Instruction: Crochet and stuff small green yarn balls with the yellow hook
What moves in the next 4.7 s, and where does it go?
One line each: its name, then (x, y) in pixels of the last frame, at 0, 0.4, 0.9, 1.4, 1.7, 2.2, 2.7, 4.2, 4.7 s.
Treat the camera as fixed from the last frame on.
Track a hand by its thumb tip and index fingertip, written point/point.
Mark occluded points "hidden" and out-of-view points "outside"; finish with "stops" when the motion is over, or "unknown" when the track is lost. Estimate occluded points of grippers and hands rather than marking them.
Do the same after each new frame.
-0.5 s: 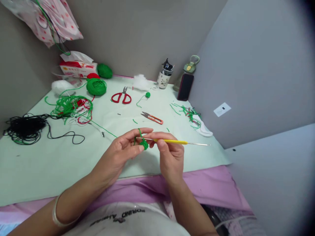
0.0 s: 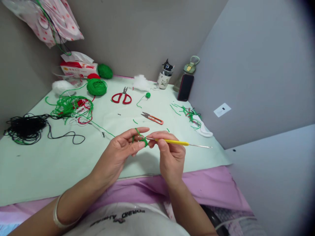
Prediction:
yellow-handled crochet hook: (176, 142) (177, 144) (171, 151) (166, 162) (179, 151) (175, 145) (178, 143) (180, 146) (160, 170)
left hand: (148, 141)/(149, 130) (149, 142)/(151, 132) (149, 143)/(146, 123) (151, 145)/(146, 122) (147, 140)/(150, 128) (149, 141)/(150, 129) (147, 137)/(144, 123) (146, 142)/(147, 128) (148, 142)/(147, 128)
right hand: (159, 138)/(152, 137) (159, 138)/(153, 138) (152, 145)/(145, 139) (150, 148)/(144, 140) (160, 144)/(154, 140) (157, 141)/(149, 139) (160, 142)/(151, 140) (162, 143)/(152, 143) (150, 150)/(140, 145)

